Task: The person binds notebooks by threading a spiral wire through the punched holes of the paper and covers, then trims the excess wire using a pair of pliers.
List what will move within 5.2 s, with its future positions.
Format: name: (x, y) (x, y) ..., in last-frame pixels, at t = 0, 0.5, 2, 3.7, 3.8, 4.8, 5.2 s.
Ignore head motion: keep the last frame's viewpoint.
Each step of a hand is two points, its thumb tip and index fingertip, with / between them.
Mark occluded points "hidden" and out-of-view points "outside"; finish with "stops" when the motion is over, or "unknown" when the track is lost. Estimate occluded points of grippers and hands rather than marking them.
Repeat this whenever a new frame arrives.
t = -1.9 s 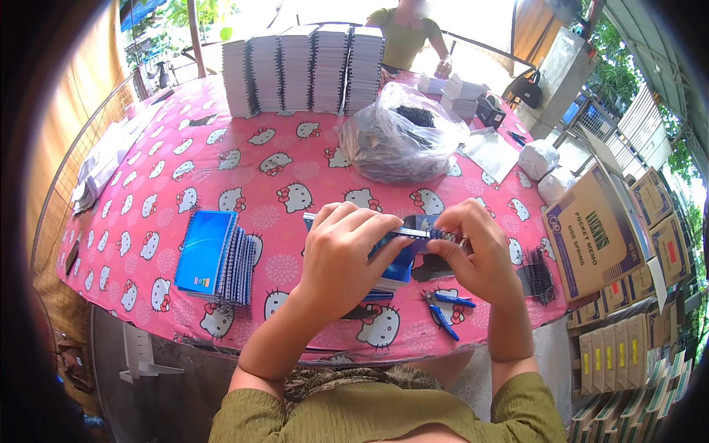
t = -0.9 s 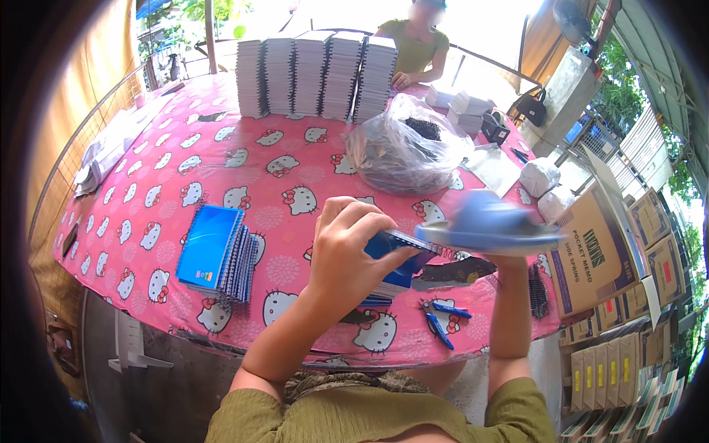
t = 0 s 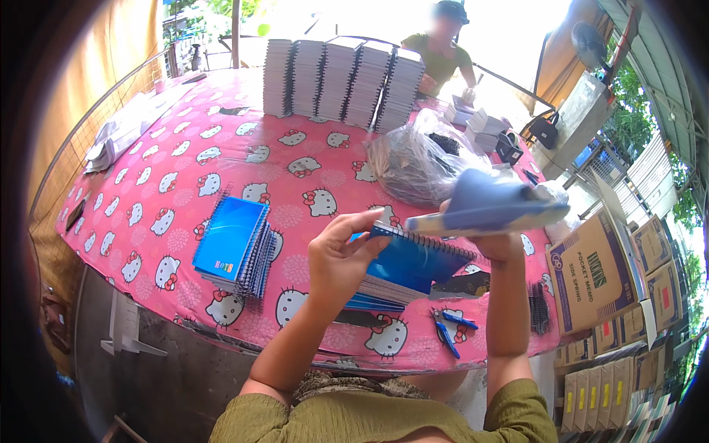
blue slide sandal: (490, 208) (456, 255) (450, 252) (450, 252) (450, 252) (449, 253) (491, 218)
blue pocket notebook: (414, 257) (417, 246) (219, 240) (231, 237) stops
black spiral coil: (427, 240) (423, 229) (240, 237) (256, 243) stops
black spiral coil: hidden hidden hidden (471, 254) (472, 258) (470, 270) (450, 261)
blue pocket notebook: (382, 274) (382, 274) (382, 274) (416, 253) (417, 254) (419, 252) (421, 259)
left hand: (386, 242)/(379, 210) (400, 238)/(385, 224) (247, 171)/(248, 178) (434, 249)/(422, 238) (434, 251)/(423, 240) (421, 259)/(415, 239) (428, 260)/(417, 243)
right hand: (448, 224)/(450, 204) (450, 275)/(466, 254) (451, 329)/(464, 309) (465, 255)/(471, 240) (462, 263)/(466, 248) (468, 256)/(471, 239) (478, 236)/(484, 220)

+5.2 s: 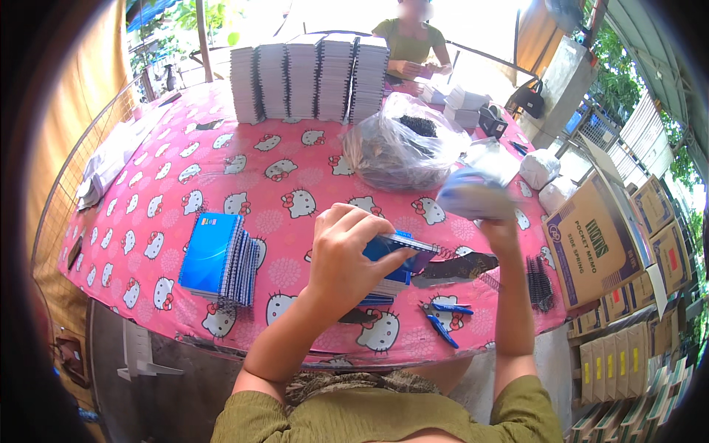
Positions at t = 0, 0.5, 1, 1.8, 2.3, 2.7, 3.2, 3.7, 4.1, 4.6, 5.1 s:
blue slide sandal: (476, 197) (468, 192) (458, 182) (440, 244) stops
blue-handled pliers: (441, 317) (441, 317) (441, 317) (441, 317) (433, 316) (427, 312) (422, 312) (423, 324) stops
blue pocket notebook: (209, 253) (209, 253) (209, 253) (383, 202) (375, 246) (376, 246) (315, 242) (208, 251) stops
blue pocket notebook: hidden hidden hidden hidden (371, 251) (371, 251) (371, 251) (371, 251) (371, 251) (379, 251) (406, 237)
black spiral coil: (434, 248) (424, 238) (426, 230) (407, 199) (404, 250) (405, 253) (307, 206) (229, 254) stops
black spiral coil: hidden hidden hidden hidden hidden hidden hidden hidden (546, 259) (487, 245) (464, 244)
blue pocket notebook: (399, 250) (403, 247) (395, 241) (385, 202) (374, 246) (376, 246) (315, 242) (208, 251) stops
left hand: (404, 250)/(388, 234) (400, 247)/(386, 207) (360, 233)/(347, 204) (388, 254)/(374, 244) (393, 290)/(384, 287) (390, 289)/(387, 285) (272, 255)/(257, 269) (178, 264)/(171, 263) (363, 223)/(363, 201) (384, 224)/(384, 220) (388, 217)/(389, 211)
right hand: (464, 218)/(469, 200) (445, 212)/(449, 197) (423, 208)/(419, 187) (453, 281)/(466, 256) (429, 329)/(442, 297) (419, 330)/(435, 296) (417, 330)/(419, 308) (512, 269)/(527, 259) (539, 268)/(544, 265) (486, 244)/(487, 235) (448, 248)/(450, 233)

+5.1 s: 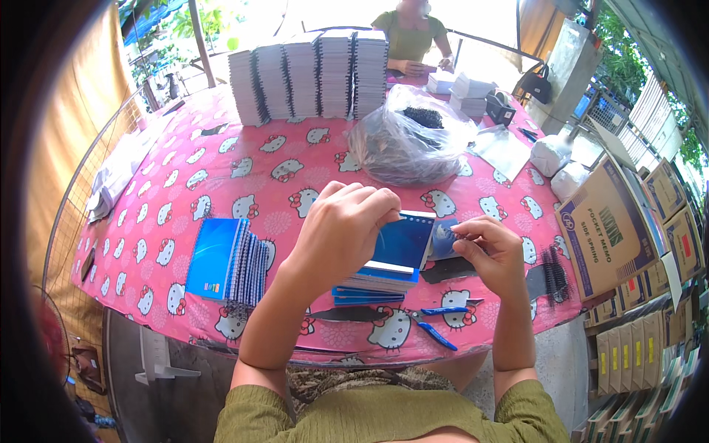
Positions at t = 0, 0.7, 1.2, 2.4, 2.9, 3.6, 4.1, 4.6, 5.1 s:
blue slide sandal: (444, 238) (444, 238) (444, 238) (444, 238) (444, 238) (514, 195) (453, 182) (429, 192) (454, 237)
blue pocket notebook: (399, 239) (390, 242) (402, 244) (396, 239) (400, 242) (399, 243) (379, 245) (379, 234) (380, 242)
black spiral coil: (470, 238) (462, 243) (457, 262) (450, 233) (462, 241) (438, 237) (413, 225) (384, 212) (404, 247)
left hand: (388, 215)/(389, 209) (384, 211)/(384, 206) (395, 230)/(392, 220) (403, 234)/(391, 219) (404, 238)/(394, 215) (408, 240)/(390, 215) (368, 224)/(349, 200) (348, 228)/(339, 203) (394, 279)/(389, 264)
right hand: (454, 243)/(455, 227) (448, 246)/(452, 233) (450, 253)/(445, 212) (433, 236)/(439, 221) (470, 236)/(475, 210) (455, 219)/(455, 197) (435, 208)/(423, 178) (456, 206)/(455, 186) (431, 333)/(440, 304)

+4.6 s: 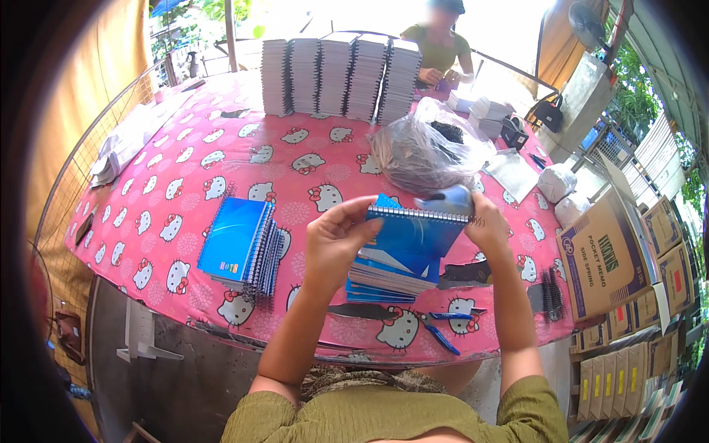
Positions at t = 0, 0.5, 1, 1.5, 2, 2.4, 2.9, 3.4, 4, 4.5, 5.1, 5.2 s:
blue slide sandal: (450, 203) (463, 245) stops
blue-handled pliers: (440, 326) (437, 326) (439, 301) (442, 323) stops
blue pocket notebook: (417, 233) (410, 242) (411, 244) (264, 202) (235, 225) stops
blue pocket notebook: (394, 260) (394, 260) (394, 260) (394, 260) (394, 260) (394, 260) (378, 238) (425, 224) (411, 244) (422, 247) stops
black spiral coil: (419, 214) (430, 250) (432, 252) (293, 185) (256, 233) stops
black spiral coil: hidden hidden hidden hidden hidden hidden hidden hidden hidden (548, 281) (486, 256) (488, 250)
left hand: (381, 224)/(376, 200) (418, 278)/(417, 262) (414, 284)/(415, 278) (198, 166)/(192, 145) (241, 198)/(246, 181) (188, 186)/(188, 178) (365, 198)/(339, 194) (389, 211)/(381, 199) (415, 253)/(419, 211) (433, 245)/(432, 232) (442, 248)/(432, 234) (442, 249)/(433, 234)
right hand: (471, 220)/(472, 201) (436, 337)/(447, 311) (442, 315)/(434, 299) (445, 338)/(454, 317) (487, 379)/(480, 380) (469, 354)/(463, 356) (479, 325)/(481, 327) (492, 310)/(512, 268) (431, 252)/(446, 233) (541, 287)/(550, 284) (470, 257)/(474, 240) (469, 252)/(475, 234)

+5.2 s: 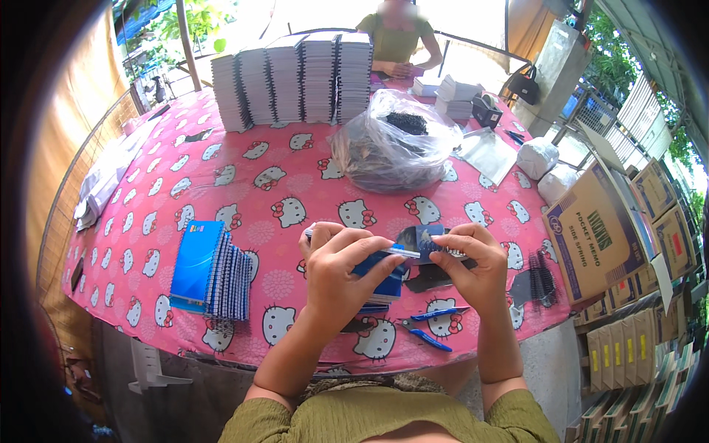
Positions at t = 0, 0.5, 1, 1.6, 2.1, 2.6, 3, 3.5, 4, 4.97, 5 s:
blue slide sandal: (423, 240) (423, 240) (423, 240) (466, 208) (438, 201) (420, 184) (436, 237) (426, 239) stops
blue-handled pliers: (425, 326) (425, 326) (425, 326) (425, 326) (425, 326) (425, 326) (425, 326) (435, 310) (403, 328) (425, 323) (425, 323)
blue pocket notebook: (379, 259) (379, 257) (379, 262) (382, 261) (384, 260) (378, 252) (371, 242) (361, 257) (363, 263) (193, 263) (193, 263)
black spiral coil: (452, 254) (449, 250) (428, 257) (450, 277) (412, 247) (400, 235) (377, 219) (390, 265) (393, 270) (213, 266) (213, 266)
left hand: (397, 260)/(386, 245) (399, 258)/(387, 239) (393, 264)/(386, 250) (400, 269)/(376, 248) (386, 253)/(363, 222) (341, 245)/(328, 221) (352, 243)/(334, 230) (380, 302)/(371, 292) (378, 306)/(373, 302) (174, 276)/(160, 265) (200, 269)/(188, 255)
right hand: (431, 258)/(434, 239) (431, 258)/(431, 241) (436, 248)/(437, 231) (458, 236)/(451, 215) (432, 223)/(432, 210) (398, 216)/(395, 195) (441, 256)/(452, 232) (430, 325)/(437, 302) (412, 331)/(402, 323) (521, 272)/(528, 272) (521, 271)/(529, 271)

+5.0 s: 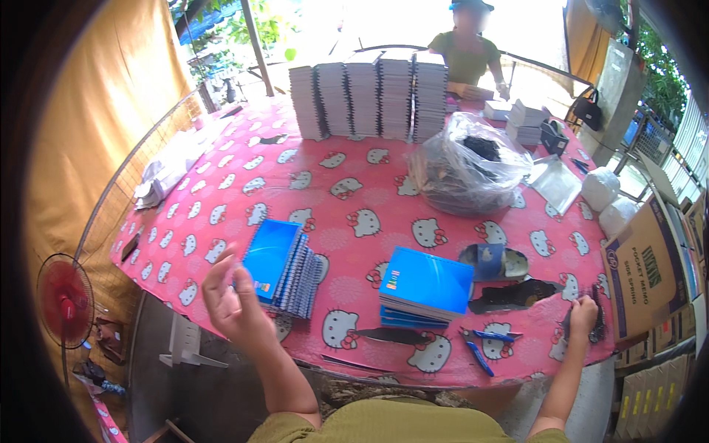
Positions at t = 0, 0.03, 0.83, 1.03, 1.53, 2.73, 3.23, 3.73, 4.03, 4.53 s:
blue slide sandal: (494, 262) (494, 262) (494, 262) (494, 262) (494, 262) (500, 255) (468, 235) (453, 225) (502, 258) (490, 265)
blue pocket notebook: (428, 280) (428, 280) (453, 279) (447, 279) (450, 283) (439, 283) (444, 280) (436, 279) (427, 275) (432, 278)
black spiral coil: (592, 297) (590, 294) (554, 283) (513, 286) (491, 283) (500, 291) (470, 275) (447, 262) (444, 258) (457, 285)
left hand: (246, 269)/(234, 258) (275, 267)/(265, 253) (444, 272)/(445, 261) (453, 274)/(450, 263) (460, 280)/(452, 272) (454, 286)/(441, 268) (443, 272)/(430, 230) (411, 269)/(404, 245) (424, 277)/(410, 267) (445, 320)/(440, 314)
right hand: (573, 303)/(579, 303) (573, 303)/(580, 303) (550, 283)/(552, 275) (493, 291)/(499, 273) (478, 290)/(478, 271) (506, 264)/(503, 248) (484, 253)/(486, 235) (478, 243)/(478, 222) (504, 286)/(514, 262) (484, 350)/(494, 326)

